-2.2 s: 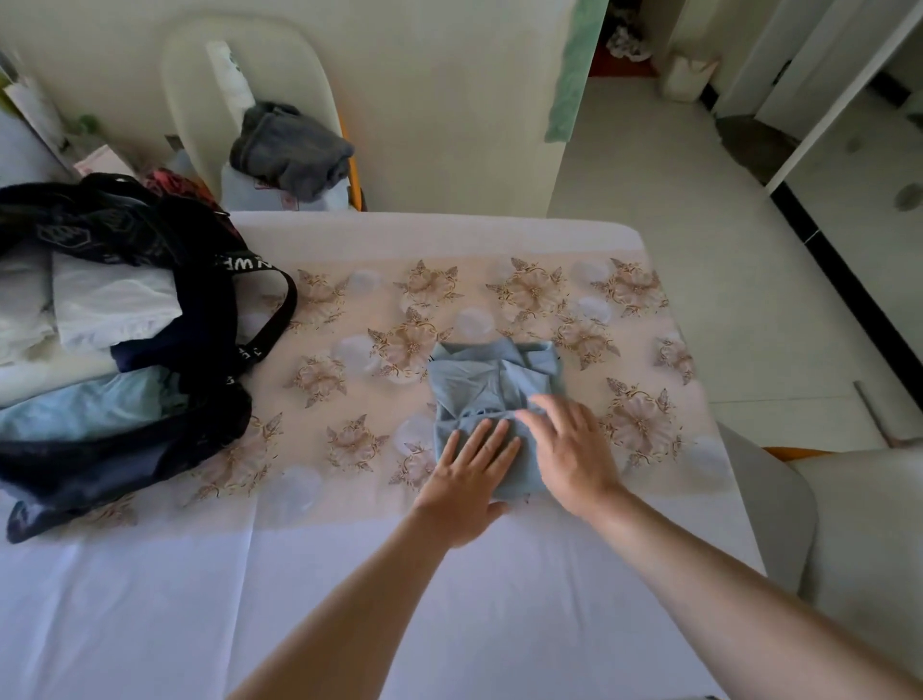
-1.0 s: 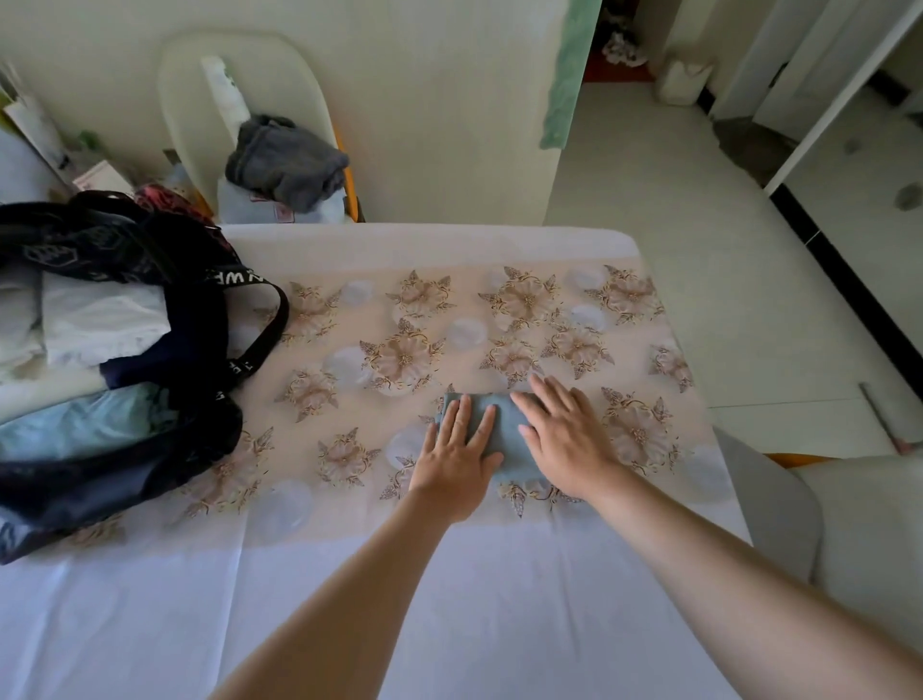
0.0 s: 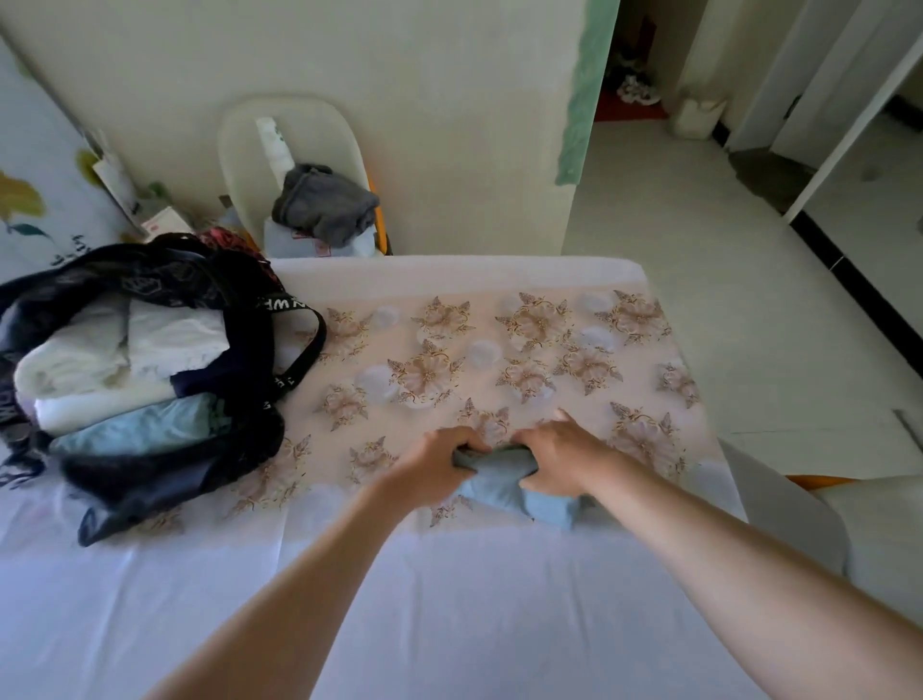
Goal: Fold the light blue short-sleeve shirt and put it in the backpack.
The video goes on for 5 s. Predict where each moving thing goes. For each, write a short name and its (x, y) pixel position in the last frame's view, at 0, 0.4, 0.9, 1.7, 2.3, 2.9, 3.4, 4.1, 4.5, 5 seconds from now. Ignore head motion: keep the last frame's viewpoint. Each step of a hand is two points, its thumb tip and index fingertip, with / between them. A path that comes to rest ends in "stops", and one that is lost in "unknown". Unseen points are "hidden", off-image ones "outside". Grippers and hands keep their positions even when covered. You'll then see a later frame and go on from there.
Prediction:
light blue short-sleeve shirt: (512, 483) (412, 493) (46, 452) (32, 416) (44, 405) (33, 390) stops
black and red patterned backpack: (151, 378) (151, 378) (151, 378) (151, 378) (158, 375) (143, 377) (172, 384) (144, 376) (162, 393) (185, 400)
left hand: (461, 466)/(487, 458) (397, 482)/(405, 462) (82, 423)/(95, 398) (77, 432)/(83, 403) (63, 490)/(78, 477) (109, 447)/(142, 443) (92, 295)/(97, 282) (112, 373)/(112, 371) (196, 335)/(209, 296) (214, 298)/(216, 267)
right hand: (525, 474)/(507, 451) (429, 484)/(421, 460) (130, 420)/(118, 396) (131, 412)/(138, 376) (106, 444)/(77, 403) (171, 445)/(182, 453) (160, 265)/(184, 228) (215, 344)/(189, 341) (273, 328)/(260, 316) (266, 321)/(263, 296)

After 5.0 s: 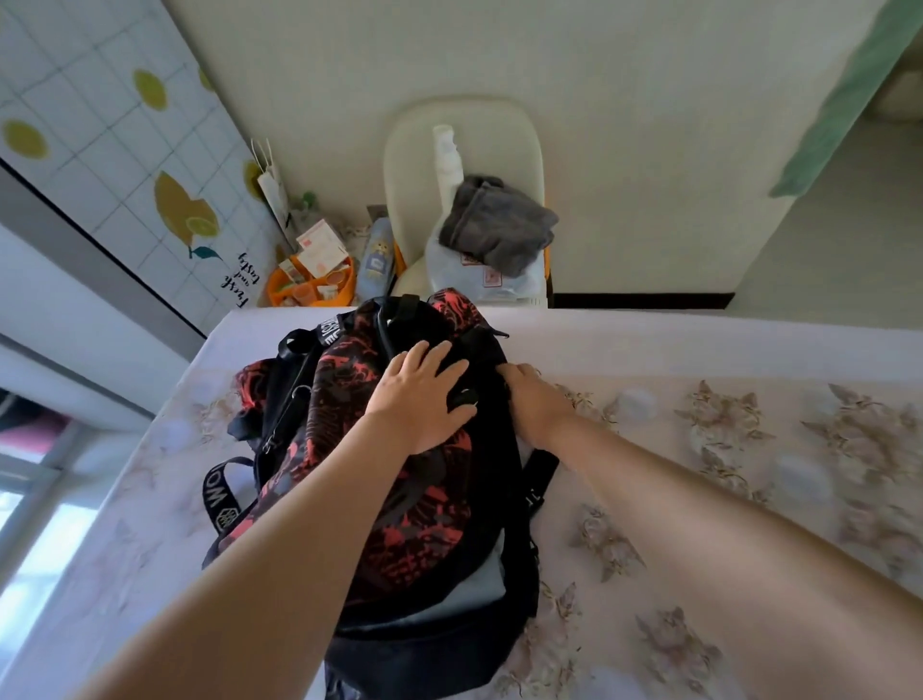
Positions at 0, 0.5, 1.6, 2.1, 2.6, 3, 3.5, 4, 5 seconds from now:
black and red patterned backpack: (397, 491) (392, 491) (385, 509) (393, 510) (389, 526) (369, 529) (356, 533) (368, 523) (373, 515)
left hand: (474, 400)/(466, 350) (476, 405)/(464, 357) (525, 609)/(517, 616) (498, 665)/(511, 688) outside (207, 699)/outside (204, 621)/(224, 620) (204, 560)/(223, 565) (352, 566)/(343, 482)
right hand: (507, 412)/(497, 374) (567, 414)/(552, 421) (519, 627)/(533, 641) (494, 562)/(514, 599) outside/(388, 679) outside/(358, 677) outside/(284, 685) (259, 652)/(253, 650) (370, 595)/(400, 519)

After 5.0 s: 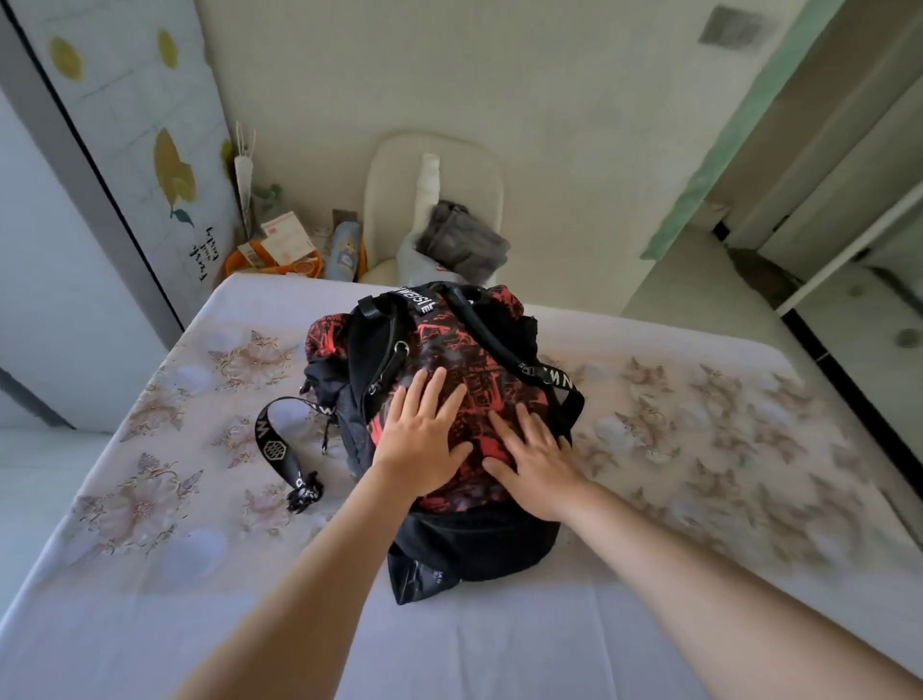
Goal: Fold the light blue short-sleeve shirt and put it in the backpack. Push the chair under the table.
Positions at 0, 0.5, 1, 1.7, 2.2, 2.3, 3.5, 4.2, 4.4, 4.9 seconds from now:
white and orange chair with gray seat: hidden outside outside outside outside outside outside (919, 492) outside outside
left hand: (469, 439)/(459, 379) (644, 443)/(635, 404) outside outside outside outside outside outside outside outside
right hand: (485, 457)/(494, 410) (681, 456)/(659, 426) outside outside outside outside outside outside outside outside

